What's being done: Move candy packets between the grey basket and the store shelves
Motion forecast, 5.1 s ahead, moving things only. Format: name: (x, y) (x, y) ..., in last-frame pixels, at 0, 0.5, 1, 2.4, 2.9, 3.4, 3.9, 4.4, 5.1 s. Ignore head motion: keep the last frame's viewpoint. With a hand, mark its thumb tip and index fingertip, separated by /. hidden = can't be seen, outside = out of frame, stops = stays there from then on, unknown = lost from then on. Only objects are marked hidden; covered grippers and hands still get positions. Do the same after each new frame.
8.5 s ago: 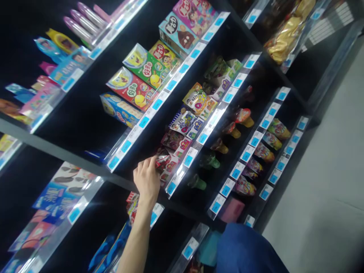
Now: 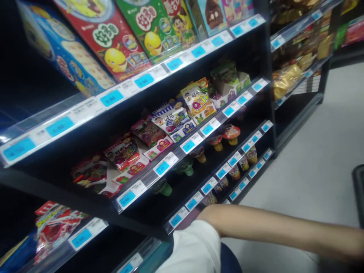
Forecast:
blue and white QQ candy packet: hidden hidden (246, 119) (187, 118) (175, 110) (177, 121) (172, 120) (166, 120) (169, 113)

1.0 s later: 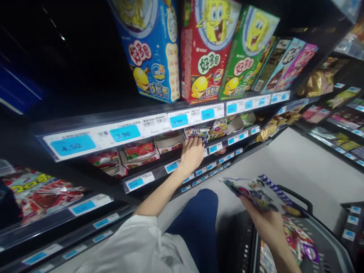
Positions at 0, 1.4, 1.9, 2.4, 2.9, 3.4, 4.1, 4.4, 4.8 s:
blue and white QQ candy packet: (253, 193) (206, 136) (205, 133) (199, 137) (196, 136) (193, 136) (199, 131) stops
left hand: (203, 145)/(201, 143) (203, 146)/(206, 142) (203, 147)/(206, 142) (203, 148)/(207, 144) (191, 149)/(193, 142) (191, 144)/(189, 144) (191, 144)/(190, 141) stops
right hand: (241, 197)/(241, 190) (207, 138)/(208, 137) (205, 133)/(207, 123) (209, 137)/(203, 136) unknown

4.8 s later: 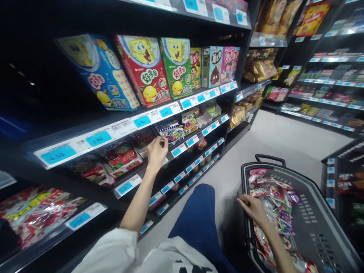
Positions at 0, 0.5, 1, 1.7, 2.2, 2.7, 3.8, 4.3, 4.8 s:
red and white candy packet with yellow lettering: (304, 266) (304, 266) (304, 266) (304, 266) (304, 266) (304, 266) (304, 266) (304, 266) outside
left hand: (167, 139)/(166, 141) (170, 138)/(167, 145) (177, 155)/(173, 152) (263, 233)/(259, 227) (263, 235)/(257, 221) unknown
right hand: (238, 197)/(240, 201) (241, 197)/(243, 199) (275, 218)/(273, 213) (288, 269)/outside (293, 270)/(290, 268) (271, 254)/(269, 261) outside outside outside

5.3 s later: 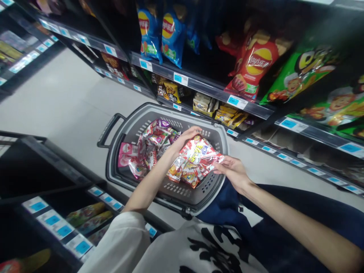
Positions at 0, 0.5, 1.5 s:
red and white candy packet with yellow lettering: (202, 154) (205, 146) (208, 156)
left hand: (199, 134)/(202, 132) (199, 139)/(197, 132) (202, 146)/(196, 145)
right hand: (213, 163)/(215, 162) (209, 160)/(214, 158) (210, 183)/(203, 180)

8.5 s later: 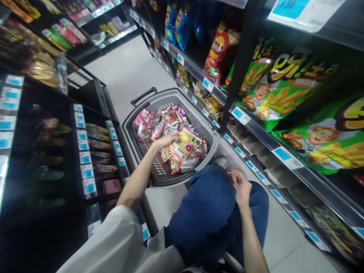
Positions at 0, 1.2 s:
yellow QQ candy packet: (188, 143) (182, 128)
right hand: (234, 172)/(232, 171) (196, 129)/(194, 128)

